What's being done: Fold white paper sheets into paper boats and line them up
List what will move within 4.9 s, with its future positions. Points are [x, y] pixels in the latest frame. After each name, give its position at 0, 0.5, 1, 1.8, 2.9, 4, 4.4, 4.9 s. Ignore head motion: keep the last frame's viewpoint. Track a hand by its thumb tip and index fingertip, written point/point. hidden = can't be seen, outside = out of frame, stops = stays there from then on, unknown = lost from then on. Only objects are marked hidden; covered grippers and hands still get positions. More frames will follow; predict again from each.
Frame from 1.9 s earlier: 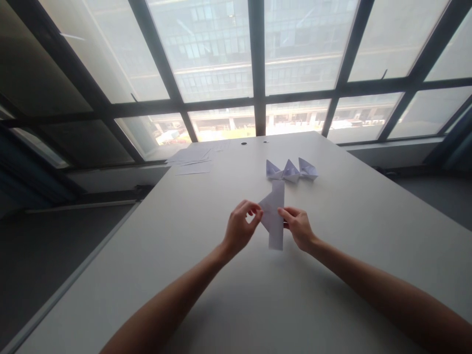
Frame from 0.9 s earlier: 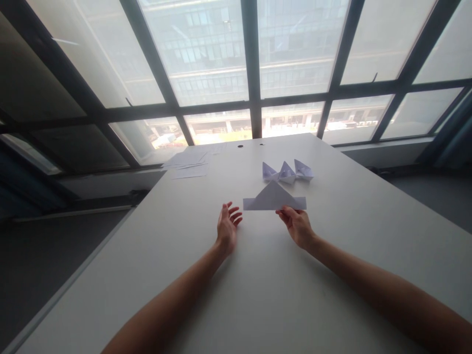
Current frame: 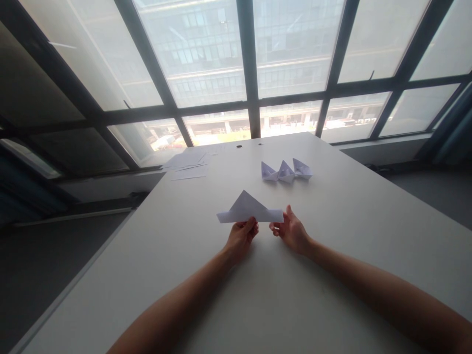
partly folded white paper sheet: [247, 208] [248, 212] [248, 210] [252, 213] [240, 209] [240, 211] [254, 204] [258, 200]
left hand: [255, 218]/[255, 224] [256, 220]/[258, 226] [257, 221]/[261, 225] [269, 234]/[269, 233] [261, 224]/[262, 229] [265, 229]/[263, 236] [267, 226]/[265, 228] [262, 223]/[263, 233]
right hand: [287, 204]/[272, 215] [278, 226]/[266, 225] [272, 228]/[264, 230] [267, 232]/[273, 235] [267, 228]/[268, 241] [268, 228]/[268, 239] [267, 229]/[267, 233] [266, 224]/[265, 238]

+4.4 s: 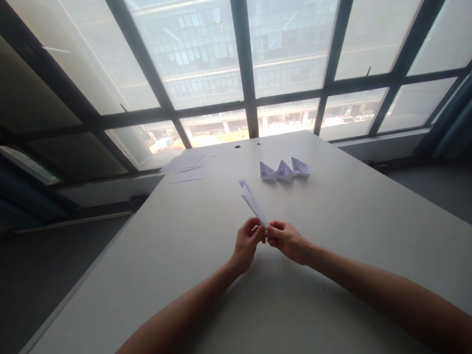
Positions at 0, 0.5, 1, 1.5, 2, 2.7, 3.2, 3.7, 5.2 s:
partly folded white paper sheet: [253, 205] [257, 201] [256, 202] [262, 199] [262, 199] [259, 205] [262, 218] [265, 225] [279, 206]
left hand: [267, 227]/[265, 229] [262, 224]/[263, 233] [257, 220]/[258, 231] [265, 226]/[268, 235] [265, 226]/[263, 239] [259, 221]/[262, 231] [265, 228]/[268, 227] [263, 225]/[263, 229] [254, 217]/[249, 210]
right hand: [267, 230]/[268, 233] [266, 224]/[265, 239] [266, 230]/[264, 239] [267, 225]/[268, 235] [266, 227]/[267, 234] [265, 234]/[258, 232] [273, 231]/[267, 229] [272, 227]/[269, 226] [274, 215]/[273, 212]

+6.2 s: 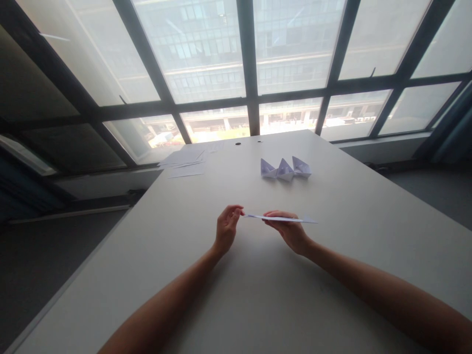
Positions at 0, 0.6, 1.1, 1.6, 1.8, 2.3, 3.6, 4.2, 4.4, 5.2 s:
partly folded white paper sheet: [280, 218] [278, 210] [273, 208] [268, 210] [267, 211] [276, 204] [279, 206] stops
left hand: [239, 209]/[244, 209] [254, 228]/[259, 226] [256, 231]/[258, 232] [259, 238]/[260, 238] [258, 239]/[260, 241] [252, 222]/[260, 224] [262, 223]/[261, 228] [256, 219]/[262, 225] [255, 220]/[254, 212] [259, 220]/[260, 217]
right hand: [270, 221]/[268, 218] [271, 221]/[269, 220] [268, 221]/[267, 223] [265, 224]/[263, 228] [266, 225]/[263, 229] [272, 216]/[271, 218] [264, 222]/[264, 222] [268, 219]/[266, 219] [268, 220]/[266, 219] [268, 218]/[268, 216]

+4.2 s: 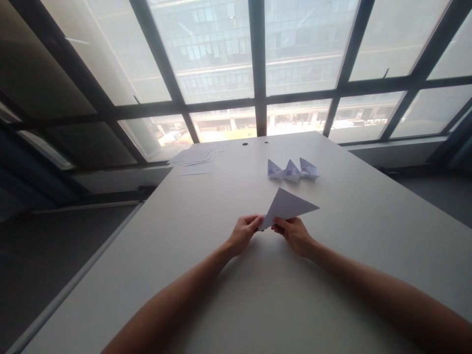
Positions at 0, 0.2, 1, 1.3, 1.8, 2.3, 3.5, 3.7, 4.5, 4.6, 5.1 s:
partly folded white paper sheet: [285, 206] [285, 205] [289, 205] [288, 205] [285, 205] [282, 208] [279, 205] [278, 206] [276, 201] stops
left hand: [264, 218]/[269, 224] [263, 218]/[262, 211] [267, 219]/[267, 216] [270, 221]/[271, 223] [269, 220]/[271, 226] [268, 220]/[270, 228] [268, 221]/[268, 225] [267, 221]/[269, 226] [269, 221]/[267, 229] [268, 220]/[266, 227] [266, 219]/[268, 222]
right hand: [275, 219]/[273, 219] [276, 219]/[274, 218] [275, 218]/[275, 215] [270, 221]/[270, 226] [268, 223]/[272, 232] [267, 227]/[270, 234] [272, 220]/[272, 228] [272, 220]/[272, 228] [269, 222]/[269, 229] stops

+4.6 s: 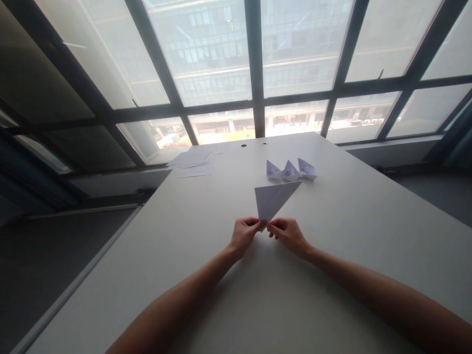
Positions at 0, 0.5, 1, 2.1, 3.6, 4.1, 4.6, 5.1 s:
partly folded white paper sheet: [271, 200] [272, 200] [274, 204] [258, 197] [274, 210] [270, 214] [268, 221] [269, 226]
left hand: [267, 221]/[265, 228] [265, 220]/[267, 222] [268, 222]/[270, 231] [267, 222]/[268, 230] [273, 227]/[272, 211] [269, 225]/[267, 206] [266, 220]/[260, 200] [260, 219]/[263, 204]
right hand: [267, 225]/[267, 229] [268, 225]/[267, 230] [273, 219]/[275, 226] [267, 226]/[267, 235] [272, 222]/[267, 215] [273, 219]/[265, 214] [271, 224]/[264, 216] [279, 217]/[271, 208]

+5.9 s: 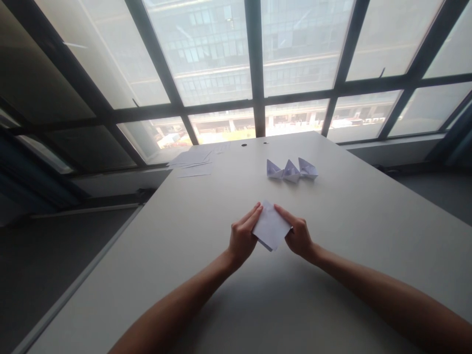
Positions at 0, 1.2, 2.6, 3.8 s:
partly folded white paper sheet: [271, 227] [271, 241] [269, 229] [263, 219]
left hand: [260, 222]/[265, 206] [262, 210]/[265, 213] [269, 220]/[269, 221] [259, 211]/[259, 211]
right hand: [284, 225]/[275, 206] [281, 233]/[272, 215] [279, 215]/[278, 218] [272, 220]/[271, 224]

